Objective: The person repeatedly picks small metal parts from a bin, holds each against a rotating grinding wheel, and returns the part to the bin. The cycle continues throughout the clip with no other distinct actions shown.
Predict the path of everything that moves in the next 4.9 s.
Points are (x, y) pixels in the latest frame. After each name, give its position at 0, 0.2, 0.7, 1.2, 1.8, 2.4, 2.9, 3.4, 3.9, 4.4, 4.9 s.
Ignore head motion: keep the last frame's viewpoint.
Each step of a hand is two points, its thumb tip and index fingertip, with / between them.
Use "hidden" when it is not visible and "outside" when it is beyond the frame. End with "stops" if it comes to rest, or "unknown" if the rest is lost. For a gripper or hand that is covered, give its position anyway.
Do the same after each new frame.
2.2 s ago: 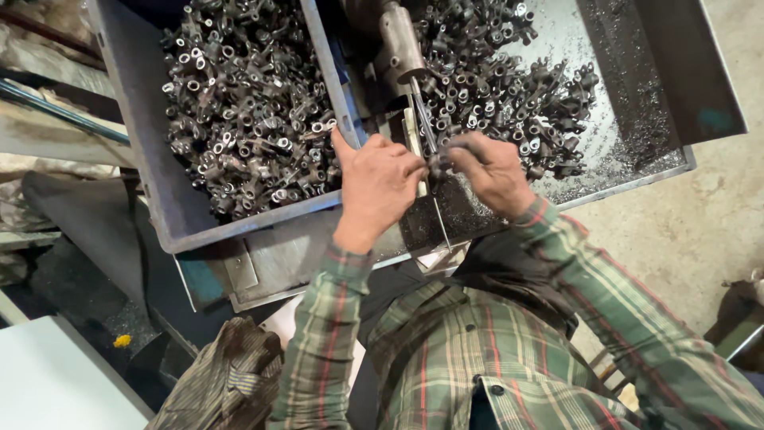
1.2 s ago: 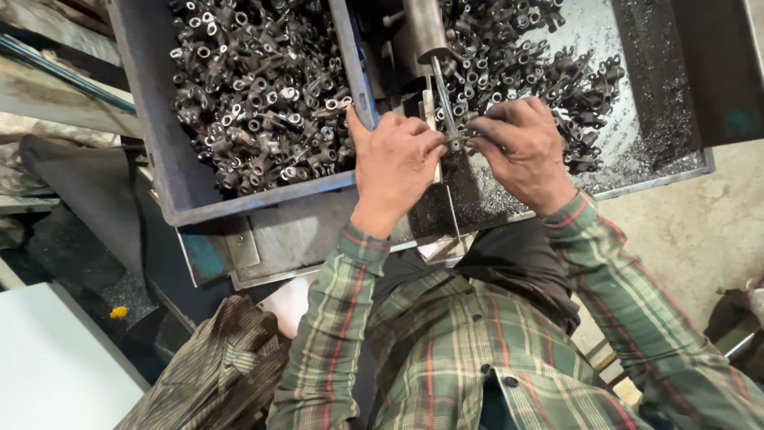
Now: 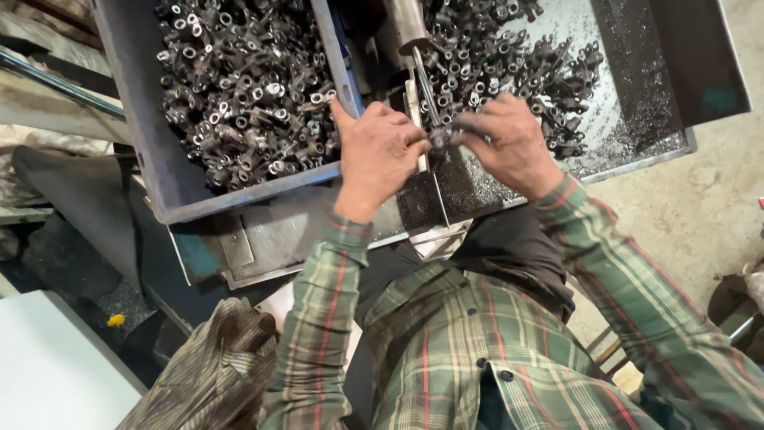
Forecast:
small metal rocker arm: (441, 137) (410, 97) hidden hidden hidden hidden hidden hidden hidden hidden hidden
small metal rocker arm: hidden hidden (451, 104) (442, 138) (435, 133) (440, 134) (437, 115) (430, 116) (441, 155) hidden hidden
small metal rocker arm: hidden hidden hidden hidden hidden hidden hidden hidden hidden (533, 114) (441, 133)
left hand: (424, 145)/(418, 142) (392, 111)/(391, 103) (392, 104)/(389, 97) (440, 157)/(423, 132) (431, 143)/(422, 124) (429, 140)/(418, 130) (413, 119)/(414, 108) (412, 130)/(414, 111) (418, 148)/(412, 143) (402, 112)/(396, 103) (429, 145)/(429, 131)
right hand: (455, 139)/(459, 122) (482, 132)/(484, 116) (438, 110)/(453, 103) (465, 142)/(458, 130) (451, 133)/(448, 97) (457, 143)/(459, 123) (455, 117)/(456, 102) (446, 118)/(448, 98) (460, 166)/(462, 154) (523, 119)/(534, 111) (464, 135)/(459, 116)

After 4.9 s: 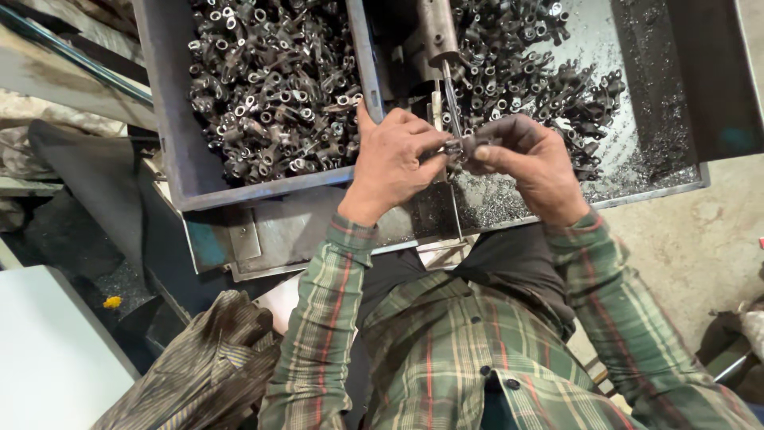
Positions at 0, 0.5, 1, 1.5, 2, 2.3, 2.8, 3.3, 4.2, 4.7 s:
small metal rocker arm: (460, 147) (457, 104) (467, 91) (466, 147) (457, 147) (456, 136) (454, 123) (443, 128) hidden hidden
small metal rocker arm: hidden hidden hidden hidden hidden hidden hidden hidden (554, 126) (457, 149)
left hand: (446, 157)/(448, 143) (408, 102)/(417, 120) (426, 109)/(422, 121) (465, 161)/(438, 140) (450, 157)/(437, 140) (445, 144)/(436, 135) (441, 134)/(435, 119) (435, 140)/(429, 126) (434, 133)/(423, 107) (448, 158)/(439, 145)
right hand: (483, 151)/(479, 131) (479, 112)/(485, 109) (487, 100)/(490, 95) (493, 152)/(487, 140) (478, 143)/(483, 134) (475, 133)/(482, 125) (470, 123)/(481, 115) (463, 121)/(470, 114) (558, 130)/(563, 110) (477, 141)/(477, 132)

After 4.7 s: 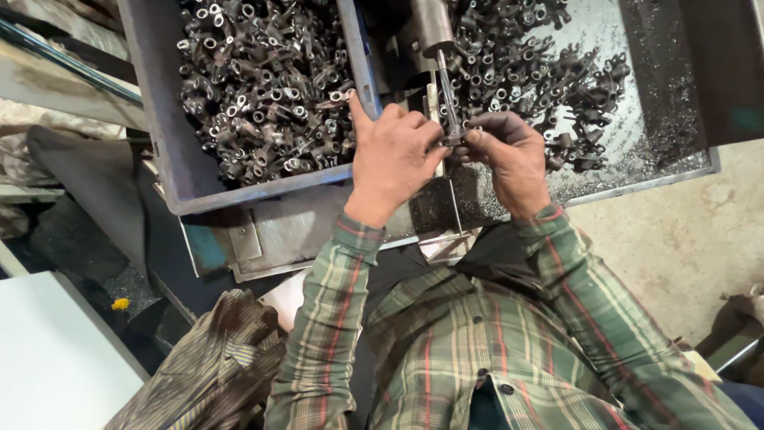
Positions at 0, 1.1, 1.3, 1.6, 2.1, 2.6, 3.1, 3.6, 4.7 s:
small metal rocker arm: (455, 141) (449, 117) (443, 120) (452, 151) hidden hidden hidden hidden hidden
small metal rocker arm: hidden hidden hidden hidden hidden (535, 124) (455, 147) (456, 141) (450, 116)
left hand: (446, 151)/(436, 138) (429, 125)/(430, 110) (430, 129)/(428, 115) (436, 164)/(433, 154) (381, 106)/(384, 99) (437, 126)/(426, 115) (449, 158)/(443, 145) (448, 151)/(439, 140) (432, 127)/(433, 113)
right hand: (476, 132)/(475, 123) (470, 103)/(470, 98) (459, 105)/(461, 100) (471, 156)/(471, 146) (534, 107)/(574, 125) (544, 124)/(547, 121) (475, 151)/(470, 135) (474, 138)/(477, 127) (468, 113)/(471, 101)

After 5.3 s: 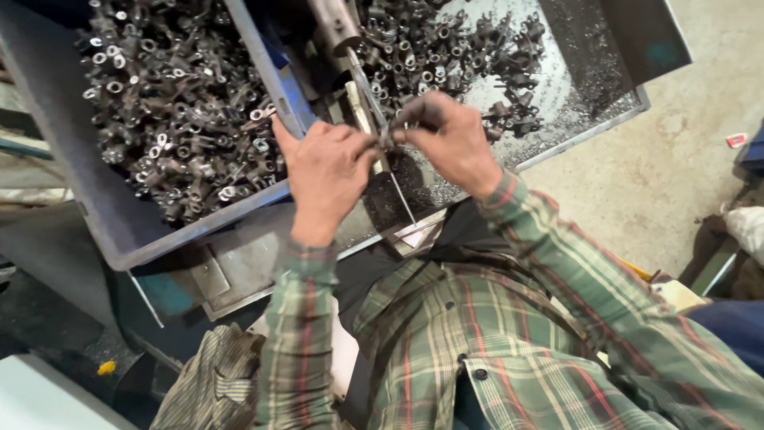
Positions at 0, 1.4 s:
left hand: (376, 150)/(371, 139) (378, 128)/(371, 124)
right hand: (398, 131)/(398, 118) (405, 111)/(395, 89)

